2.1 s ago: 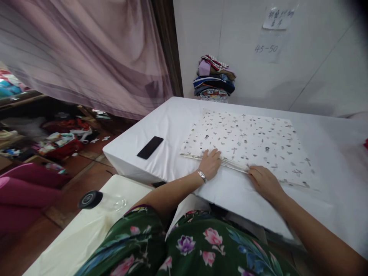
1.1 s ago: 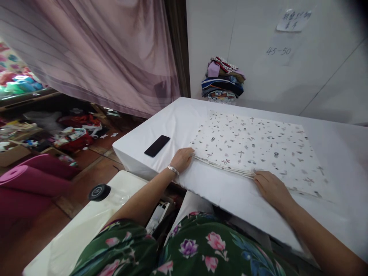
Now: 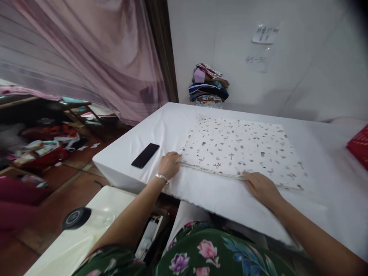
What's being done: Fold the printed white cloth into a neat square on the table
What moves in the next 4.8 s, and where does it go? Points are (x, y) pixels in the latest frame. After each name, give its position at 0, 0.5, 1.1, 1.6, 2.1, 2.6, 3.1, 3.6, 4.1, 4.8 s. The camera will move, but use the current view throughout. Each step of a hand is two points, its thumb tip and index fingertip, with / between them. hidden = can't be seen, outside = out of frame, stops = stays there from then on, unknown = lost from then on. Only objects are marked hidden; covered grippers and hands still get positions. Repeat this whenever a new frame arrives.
printed white cloth: (241, 149) (227, 147) (222, 144) (221, 144) (221, 145) (228, 147) (242, 148) (246, 150) (244, 148) (241, 155)
left hand: (177, 162)/(183, 157) (202, 169)/(203, 157) (200, 166)/(201, 156) (201, 166)/(201, 156) (202, 167)/(201, 156) (203, 168)/(202, 158) (174, 160)/(174, 157) (176, 163)/(176, 162) stops
right hand: (248, 181)/(243, 176) (262, 187)/(251, 179) (330, 193)/(323, 192) (306, 183)/(315, 192) (310, 187)/(316, 195) (307, 186)/(311, 190) (279, 182)/(277, 182) (203, 169)/(202, 172) (178, 161)/(179, 162) (180, 162)/(176, 161)

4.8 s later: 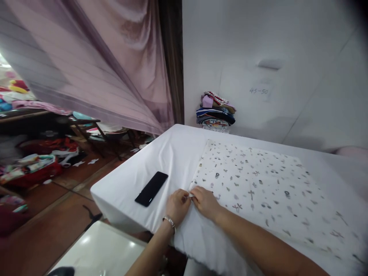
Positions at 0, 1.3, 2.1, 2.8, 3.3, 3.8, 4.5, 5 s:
printed white cloth: (259, 189) (245, 179) (245, 179) (245, 179) (245, 179) (245, 179) (245, 179) (251, 178)
right hand: (194, 198)/(190, 197) (315, 218)/(317, 207) (279, 162)/(282, 158) (280, 155)/(282, 154) (284, 158)/(287, 156) (314, 210)/(314, 198) (353, 245)/(349, 230) (353, 244)/(359, 235)

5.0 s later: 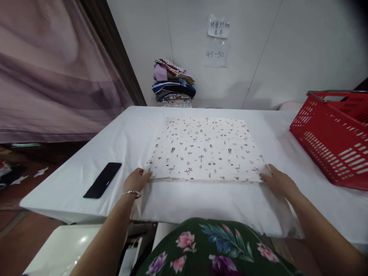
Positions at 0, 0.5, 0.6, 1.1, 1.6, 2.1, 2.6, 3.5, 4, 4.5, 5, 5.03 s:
printed white cloth: (206, 147) (206, 147) (208, 146) (207, 148) (205, 148) (198, 148) (195, 148) (199, 147) (201, 148) (201, 148) (196, 149) (197, 150)
left hand: (150, 172)/(144, 172) (155, 173)/(150, 169) (164, 176)/(163, 173) (174, 179)/(176, 178) (172, 180)/(175, 179) (172, 178)/(173, 177) (182, 177)/(183, 174) (181, 176)/(183, 175) (180, 178)/(184, 177) (201, 168)/(204, 168) (259, 169)/(257, 161) (257, 167)/(256, 160)
right hand: (262, 173)/(268, 166) (258, 172)/(259, 166) (244, 176)/(242, 172) (218, 181)/(215, 181) (218, 182)/(214, 181) (236, 183)/(229, 176) (260, 169)/(264, 169) (256, 169)/(261, 170) (260, 169)/(262, 172) (261, 169)/(262, 167) (260, 162)/(264, 149) (259, 162)/(263, 149)

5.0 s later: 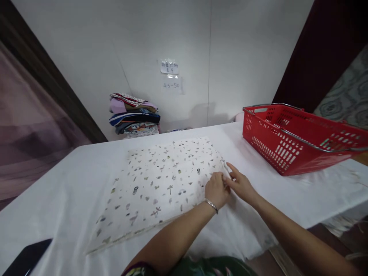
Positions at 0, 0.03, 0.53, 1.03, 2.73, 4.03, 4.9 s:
printed white cloth: (167, 180) (168, 180) (163, 182) (164, 181) (140, 191) stops
left hand: (227, 186)/(224, 177) (225, 184)/(222, 177) (204, 171)/(204, 170) (209, 181)/(211, 183) (102, 234)/(102, 235) (83, 254)/(85, 256) (100, 225)/(96, 232)
right hand: (224, 178)/(226, 163) (224, 179)/(225, 164) (221, 156)/(221, 156) (213, 146)/(213, 148) (128, 142)/(133, 134) (122, 167)/(123, 163) (159, 197)/(163, 192)

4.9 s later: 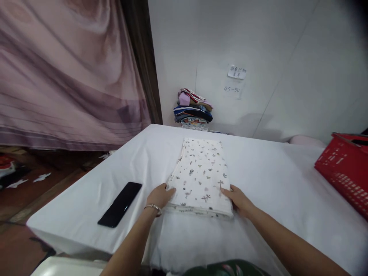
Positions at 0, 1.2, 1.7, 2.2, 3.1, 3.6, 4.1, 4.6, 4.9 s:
printed white cloth: (201, 174) (243, 184) (246, 183) (225, 167) (234, 180) (236, 182) stops
left hand: (173, 188)/(168, 191) (188, 160)/(184, 158) (210, 149)/(205, 151) unknown
right hand: (221, 189)/(220, 186) (285, 186)/(288, 179) (284, 183)/(296, 184) (263, 157)/(271, 156) (283, 205)/(289, 193) (270, 222)/(264, 207) (260, 207)/(254, 205) (262, 210)/(255, 208) (260, 214)/(254, 209)

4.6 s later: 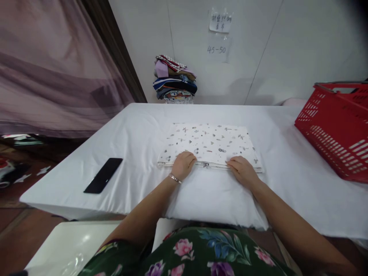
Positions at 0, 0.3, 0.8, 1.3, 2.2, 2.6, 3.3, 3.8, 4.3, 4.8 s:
left hand: (195, 160)/(196, 161) (197, 166)/(196, 163) (195, 159)/(196, 159) (208, 168)/(205, 159) (199, 165)/(200, 161) (203, 165)/(201, 160) (213, 165)/(213, 166) (215, 162)/(216, 164) (208, 162)/(212, 155) (194, 157)/(201, 154)
right hand: (230, 165)/(225, 165) (228, 168)/(224, 166) (230, 163)/(225, 160) (229, 163)/(224, 161) (229, 166)/(224, 163) (231, 161)/(226, 158) (231, 161)/(227, 159) (226, 167)/(225, 163) (231, 161)/(226, 157) (249, 158)/(241, 151)

